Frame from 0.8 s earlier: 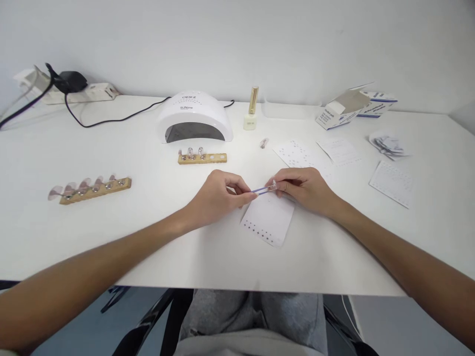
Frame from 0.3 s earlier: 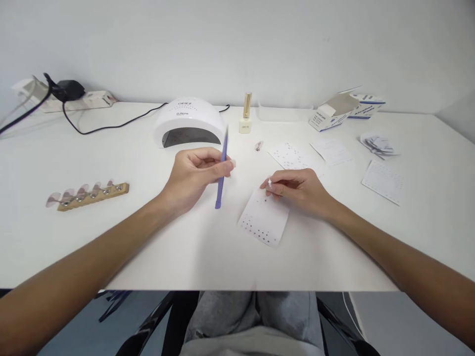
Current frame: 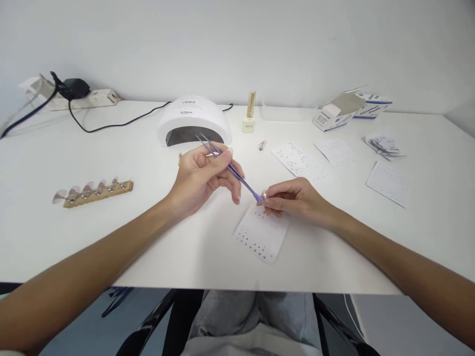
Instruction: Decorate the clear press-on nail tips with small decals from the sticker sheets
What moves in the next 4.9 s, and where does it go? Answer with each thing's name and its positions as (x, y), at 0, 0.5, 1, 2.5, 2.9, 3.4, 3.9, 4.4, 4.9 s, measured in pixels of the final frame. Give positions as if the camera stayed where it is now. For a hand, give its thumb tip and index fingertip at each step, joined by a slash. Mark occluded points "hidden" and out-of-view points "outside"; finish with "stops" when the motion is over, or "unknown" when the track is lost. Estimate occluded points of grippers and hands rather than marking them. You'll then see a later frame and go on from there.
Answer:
purple tweezers with silicone pusher end: (230, 168) (233, 172) (232, 171) (235, 166) (231, 164) (225, 177) (227, 180) (226, 181) (220, 177)
clear press-on nail tip on small metal stand: (263, 198) (264, 204) (266, 204) (266, 206) (266, 200) (269, 184) stops
white sticker sheet with small decals: (261, 231) (261, 233) (261, 233) (261, 235) (261, 232) (265, 214) stops
left hand: (235, 154)/(231, 163) (239, 162)/(239, 172) (240, 162)/(238, 171) (242, 163)/(241, 168) (236, 158)/(232, 161) (246, 176)/(255, 174) (248, 181)/(262, 179) (248, 181)/(262, 183) (243, 177)/(253, 180)
right hand: (265, 204)/(261, 206) (265, 208)/(260, 210) (266, 208)/(262, 214) (267, 211)/(263, 213) (266, 206)/(263, 208) (272, 187)/(269, 189) (270, 187)/(267, 190) (271, 186)/(269, 190) (272, 186)/(270, 188)

